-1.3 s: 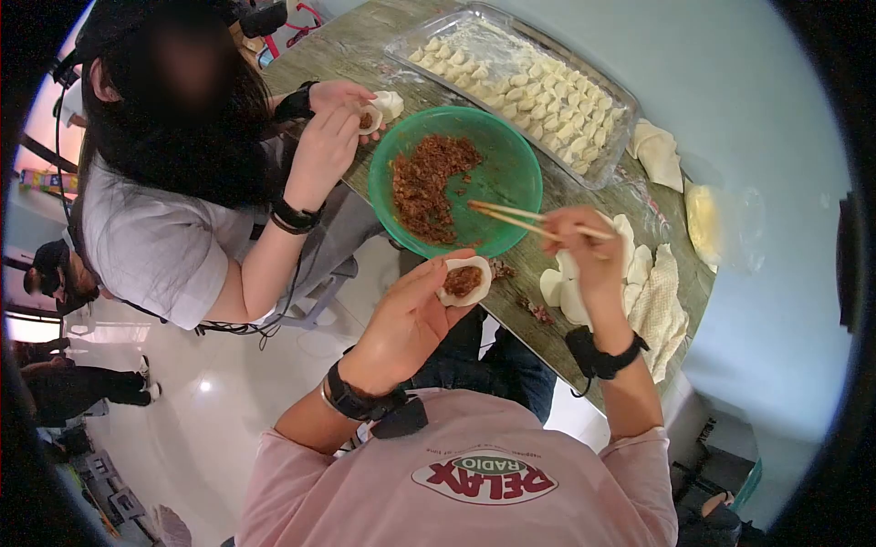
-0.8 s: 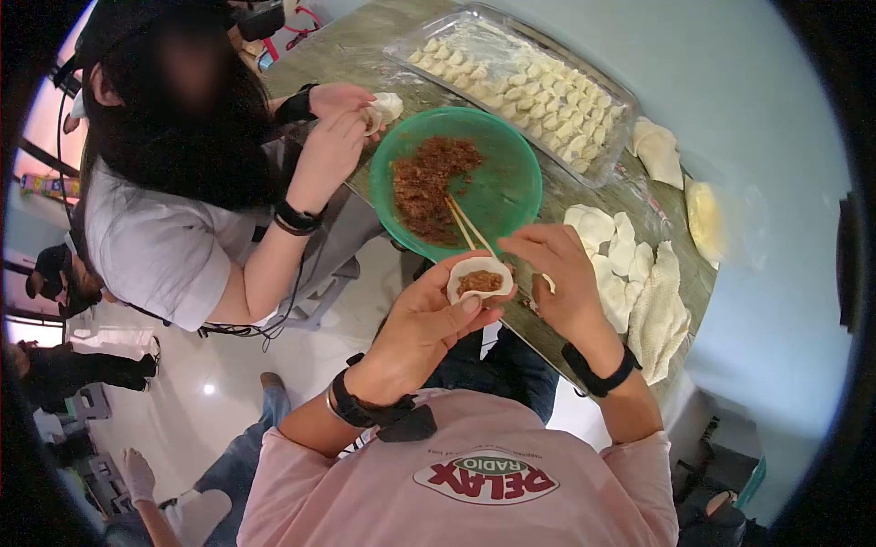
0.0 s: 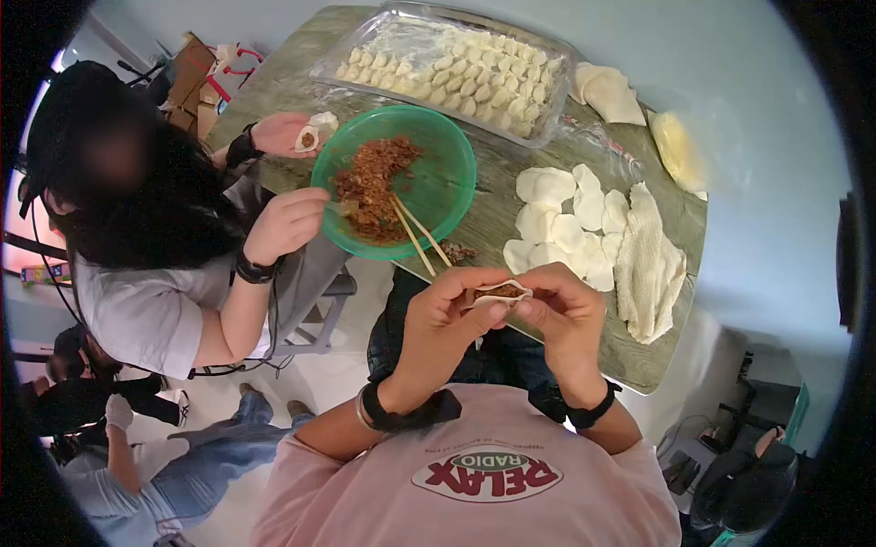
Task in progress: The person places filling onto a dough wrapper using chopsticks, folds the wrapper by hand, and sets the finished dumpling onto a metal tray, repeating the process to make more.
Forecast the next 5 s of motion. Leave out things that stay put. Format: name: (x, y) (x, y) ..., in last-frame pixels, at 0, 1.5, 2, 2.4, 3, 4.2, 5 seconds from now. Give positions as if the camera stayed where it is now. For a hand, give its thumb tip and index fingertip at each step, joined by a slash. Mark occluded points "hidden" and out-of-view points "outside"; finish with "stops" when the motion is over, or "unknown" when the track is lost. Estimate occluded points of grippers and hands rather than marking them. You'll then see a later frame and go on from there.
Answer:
dumpling wrapper with filling: (500, 293) (520, 300) (523, 305) (522, 307) (520, 310) (520, 311) (541, 286)
left hand: (502, 308)/(504, 276) (504, 307)/(500, 288) (507, 313)/(507, 298) (518, 324)/(516, 287) (508, 287)/(533, 277) (509, 281)/(537, 293) (547, 291)/(561, 257)
right hand: (515, 306)/(519, 283) (536, 297)/(538, 290) (538, 303)/(541, 295) (538, 304)/(538, 292) (531, 304)/(529, 291) (528, 277)/(503, 282) (568, 290)/(555, 255)

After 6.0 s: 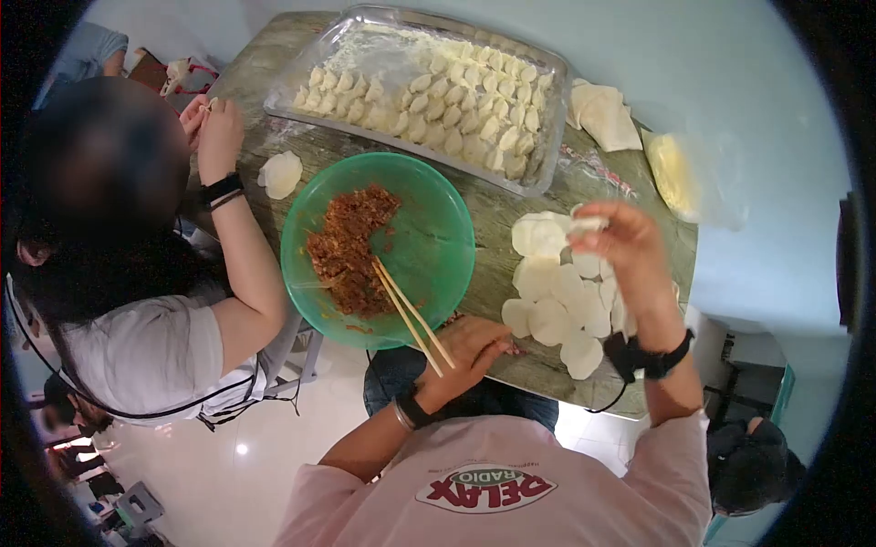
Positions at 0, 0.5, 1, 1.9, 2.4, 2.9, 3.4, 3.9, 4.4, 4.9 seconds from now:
dumpling wrapper with filling: (587, 224) (424, 51) (392, 91) (402, 85) (386, 96) hidden hidden hidden hidden hidden
cream waffle-weave cloth: (646, 311) (646, 311) (646, 311) (646, 311) (646, 311) (646, 311) (646, 311) (636, 296) (662, 310) (651, 347)
left hand: (503, 343)/(502, 323) (495, 334)/(495, 315) (491, 337)/(491, 316) (492, 333)/(490, 311) (491, 325)/(489, 310) (496, 324)/(489, 300) (540, 330)/(543, 309) (587, 375)/(599, 359) (605, 309)/(609, 291) (620, 243)/(618, 225)
right hand: (584, 240)/(580, 211) (418, 59)/(414, 54) (394, 96)/(384, 92) (404, 89)/(393, 84) (396, 96)/(383, 94) (502, 191)/(492, 177) (595, 328)/(595, 315) (655, 303)/(666, 288) (722, 311)/(706, 296) (679, 379)/(666, 363)

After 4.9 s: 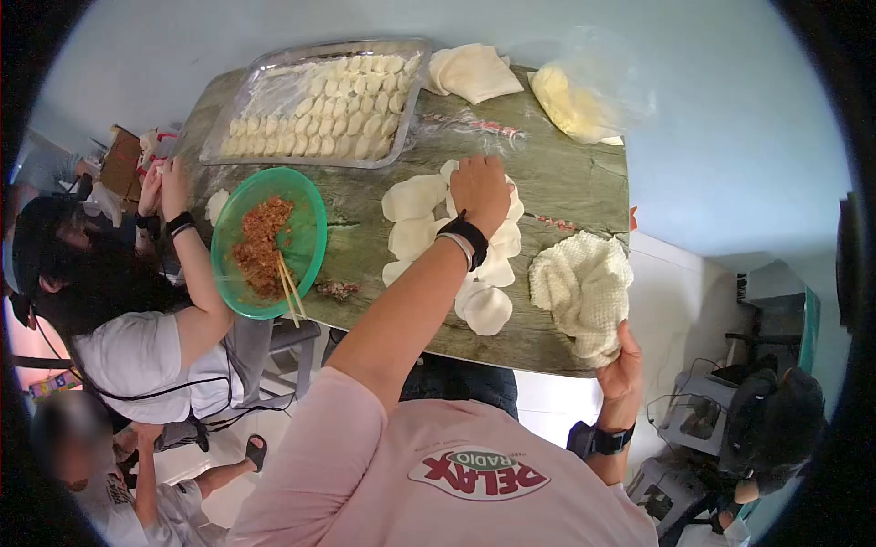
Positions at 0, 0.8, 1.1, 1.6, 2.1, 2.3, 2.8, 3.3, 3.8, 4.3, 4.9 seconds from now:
pair of wooden chopsticks: (290, 287) (290, 287) (290, 287) (290, 287) (291, 288) (276, 269) (291, 245) (296, 242) (288, 246) (292, 223) (333, 275)
dumpling wrapper with filling: hidden (415, 301) (371, 336) (366, 334) (323, 358) (308, 360) (288, 354) (278, 353) (269, 355) (237, 337) (270, 312)
cream waffle-weave cloth: (583, 290) (551, 247) (380, 243) stops
left hand: (506, 185)/(498, 168) (400, 294)/(419, 287) (352, 329)/(375, 325) (347, 321)/(374, 312) (306, 349)/(327, 336) (288, 346)/(311, 336) (271, 348)/(290, 333) (263, 350)/(280, 334) (254, 354)/(272, 337) (218, 340)/(235, 320) (243, 309)/(269, 291)
right hand: (626, 321)/(608, 305) (579, 233)/(576, 209) (419, 273)/(422, 233) (390, 310)/(388, 292) (302, 307)/(268, 302) (257, 289)/(245, 283) (260, 247)/(268, 250) (264, 237)/(272, 243) (257, 238)/(262, 247) (277, 203)/(273, 213) (304, 254)/(305, 264)

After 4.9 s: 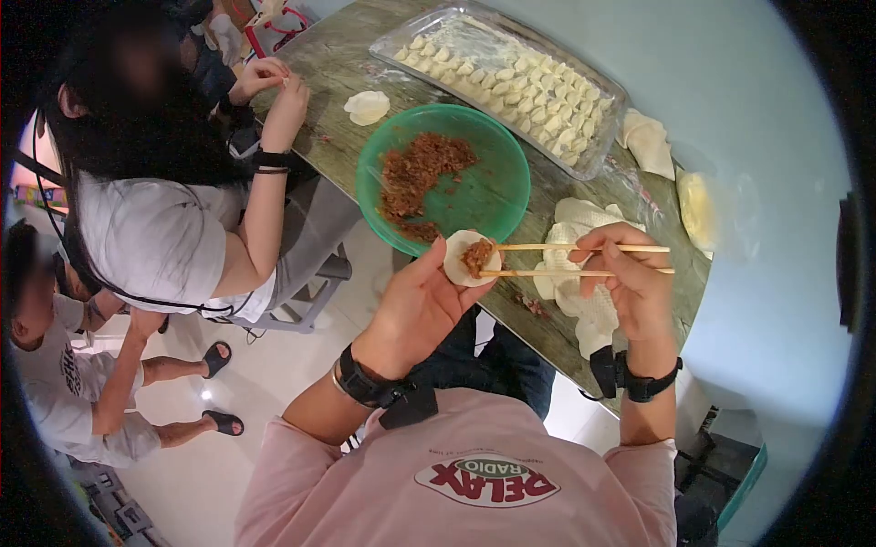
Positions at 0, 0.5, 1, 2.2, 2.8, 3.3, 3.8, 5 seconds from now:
pair of wooden chopsticks: (575, 260) (581, 267) (579, 281) (474, 205) (517, 220) (557, 263) (517, 215) (488, 218)
dumpling wrapper with filling: (471, 257) (494, 276) (496, 294) hidden (425, 264) (473, 276) (465, 280) (564, 321)
left hand: (439, 237)/(477, 234) (463, 251)/(503, 252) (471, 266)/(509, 266) unknown
right hand: (612, 238)/(589, 242) (628, 244)/(606, 252) (627, 246)/(603, 260) (472, 184)/(466, 194) (572, 192)/(548, 201) (601, 234)/(581, 244) (513, 216)/(511, 203) (581, 325)/(581, 315)

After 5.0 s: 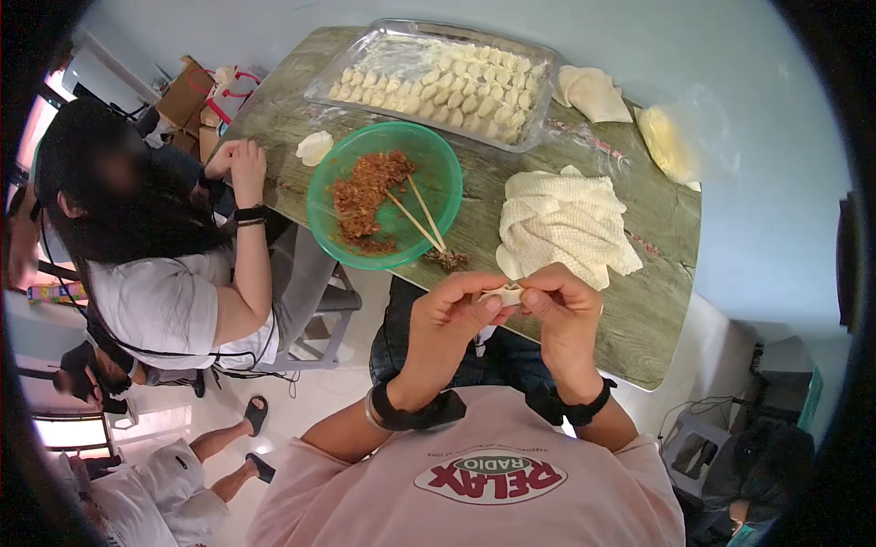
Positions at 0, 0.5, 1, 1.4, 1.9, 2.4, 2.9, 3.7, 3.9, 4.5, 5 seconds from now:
dumpling wrapper with filling: (502, 294) (509, 293) (526, 299) (527, 304) (530, 310) (510, 319) (517, 314) (516, 315) (514, 329) (530, 303) (522, 269)
left hand: (497, 302)/(502, 280) (509, 304)/(509, 277) (507, 304)/(508, 290) (520, 311)/(519, 295) (516, 310)/(517, 299) (529, 320)/(536, 270) (502, 293)/(529, 286) (499, 290)/(524, 295) (506, 300)/(533, 316) (518, 298)/(548, 285) (531, 317)/(510, 220)
right hand: (524, 295)/(524, 285) (530, 294)/(525, 282) (549, 302)/(544, 291) (547, 309)/(545, 294) (534, 315)/(535, 296) (532, 312)/(525, 303) (530, 310)/(528, 299) (526, 282)/(503, 294) (520, 297)/(499, 303) (565, 303)/(534, 264) (525, 279)/(509, 249)

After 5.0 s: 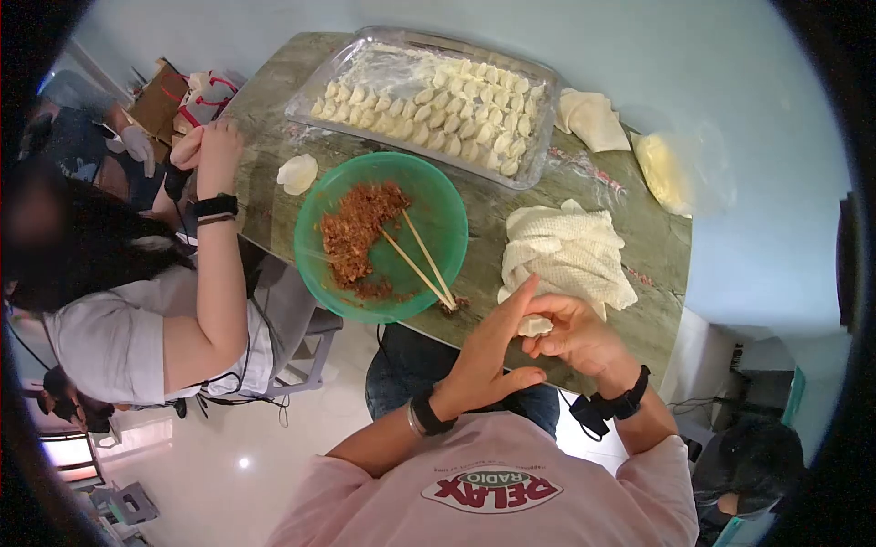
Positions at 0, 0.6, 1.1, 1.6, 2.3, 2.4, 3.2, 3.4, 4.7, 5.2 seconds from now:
dumpling wrapper with filling: (534, 325) outside (435, 57) (446, 63) (446, 64) (447, 63) (448, 61) hidden hidden hidden
left hand: (548, 380)/(527, 282) (490, 326)/(494, 302) (331, 91)/(336, 84) (339, 75)/(341, 74) (341, 79)/(344, 78) (345, 79)/(345, 78) (317, 143)/(317, 129) (485, 320)/(487, 296) (487, 315)/(488, 298) (570, 348)/(585, 345)
right hand: (541, 341)/(521, 306) outside (430, 62)/(427, 59) (453, 60)/(443, 56) (446, 60)/(443, 61) (450, 59)/(445, 59) (466, 49)/(454, 47) (506, 90)/(496, 83) (575, 354)/(589, 345) (592, 362)/(592, 338)

